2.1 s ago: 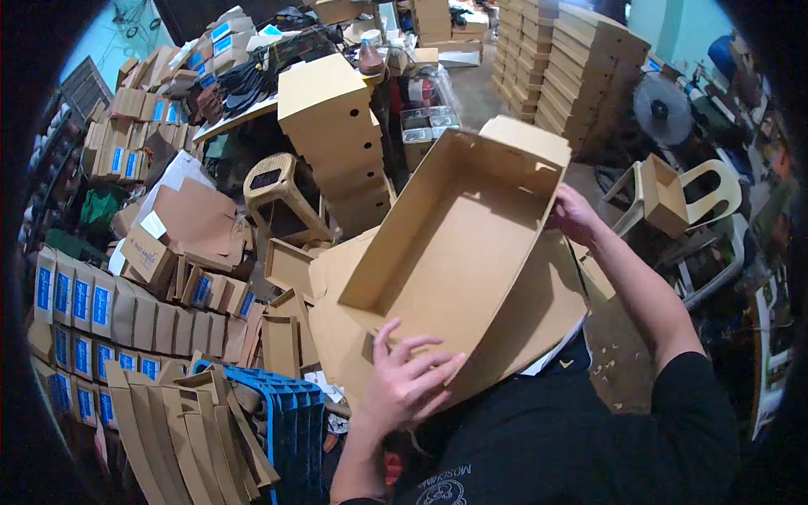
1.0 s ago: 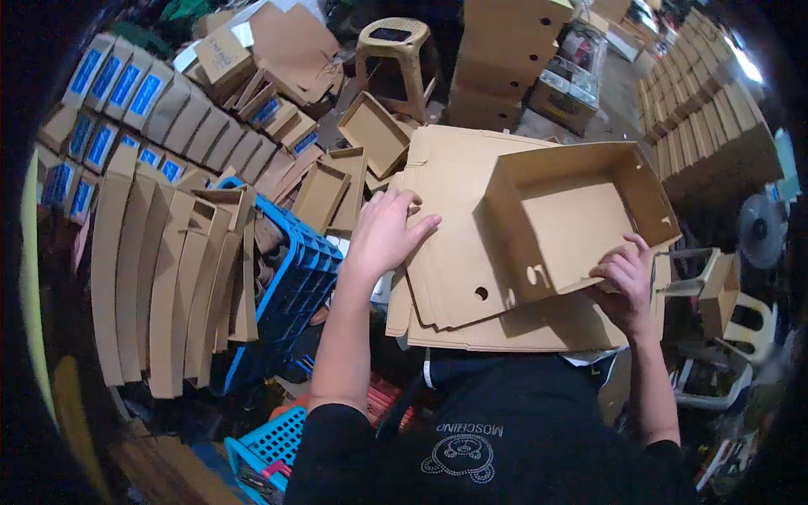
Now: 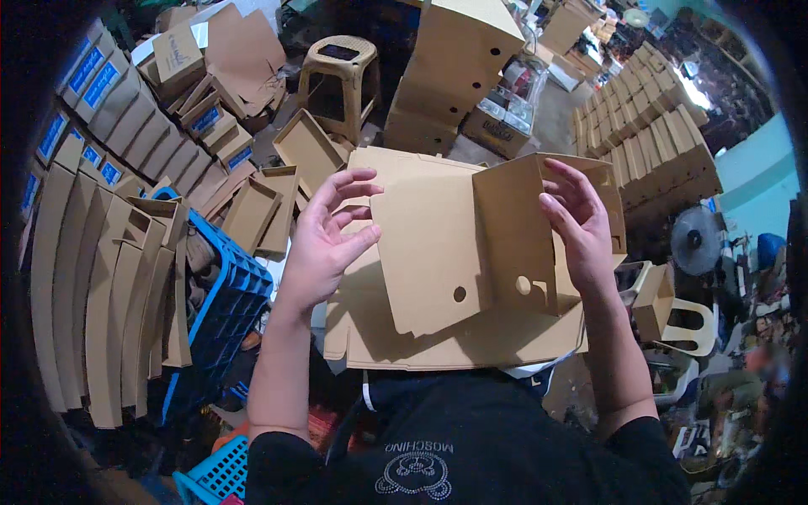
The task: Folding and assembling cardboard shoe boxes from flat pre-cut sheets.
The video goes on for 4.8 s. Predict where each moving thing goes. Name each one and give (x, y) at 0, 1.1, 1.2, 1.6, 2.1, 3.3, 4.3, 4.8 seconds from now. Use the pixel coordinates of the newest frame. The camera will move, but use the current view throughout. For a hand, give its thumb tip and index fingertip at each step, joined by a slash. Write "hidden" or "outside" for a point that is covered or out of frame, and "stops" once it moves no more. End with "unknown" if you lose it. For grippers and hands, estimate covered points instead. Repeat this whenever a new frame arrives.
open brown cardboard shoe box: (537, 234) (531, 252) (532, 251) (521, 254) (519, 256) (444, 186) (465, 236) (464, 241)
left hand: (382, 229)/(371, 170) (465, 242)/(448, 245) (459, 242)/(449, 245) (360, 183)/(336, 147) (391, 256)/(376, 233) (313, 191)/(306, 175) (356, 168)/(354, 101) (359, 120)/(374, 97)
right hand: (542, 197)/(546, 162) (477, 249)/(479, 208) (475, 251)/(478, 210) (485, 245)/(492, 200) (554, 306)/(556, 286) (606, 379)/(632, 323) (497, 218)/(481, 146) (501, 218)/(493, 141)

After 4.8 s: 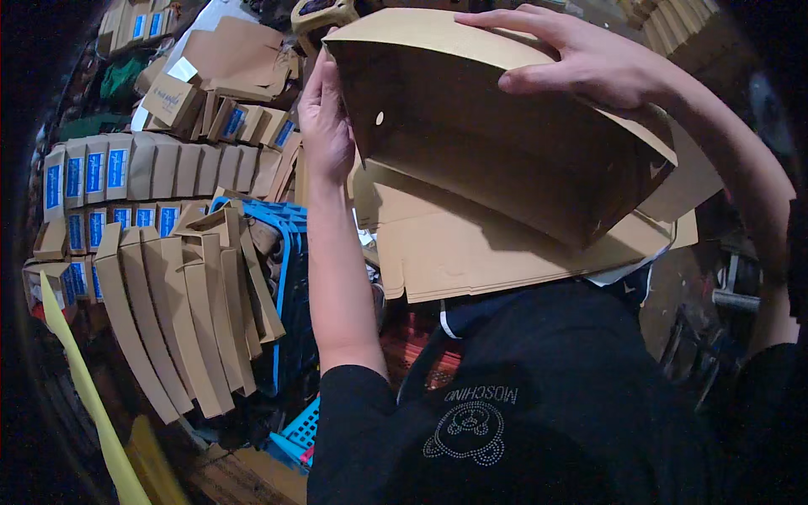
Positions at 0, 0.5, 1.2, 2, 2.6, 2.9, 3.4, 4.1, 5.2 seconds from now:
open brown cardboard shoe box: (495, 136) (504, 136) (509, 136) (509, 139) (524, 151) (520, 157) (512, 160) (518, 173) (506, 177)
left hand: (324, 61)/(336, 30) (366, 39)/(335, 28) (368, 36)/(347, 19) (327, 39)/(322, 18) (370, 48)/(359, 28) (379, 37)/(365, 28) (380, 37)/(359, 21) (329, 40)/(314, 40) (367, 47)/(352, 36)
right hand: (508, 97)/(481, 11) (500, 95)/(491, 23) (503, 78)/(495, 15) (520, 43)/(496, 11) (519, 12)/(494, 38) (516, 30)/(496, 48) (515, 46)/(494, 39) (517, 63)/(492, 46) (506, 63)/(491, 48)

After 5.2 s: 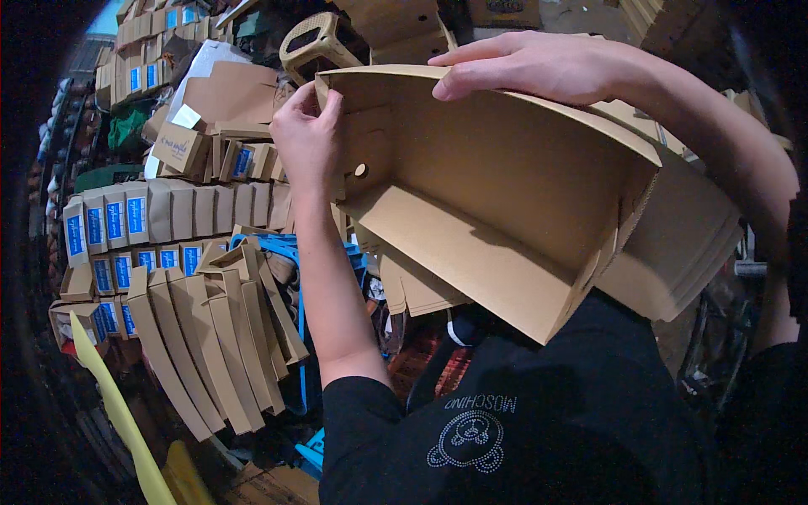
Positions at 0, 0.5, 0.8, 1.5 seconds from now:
left hand: (337, 90)/(324, 81) (329, 101)/(320, 90) (325, 103)/(315, 107) (322, 104)/(317, 92)
right hand: (441, 89)/(442, 70) (442, 103)/(439, 75) (445, 111)/(437, 75) (447, 118)/(448, 86)

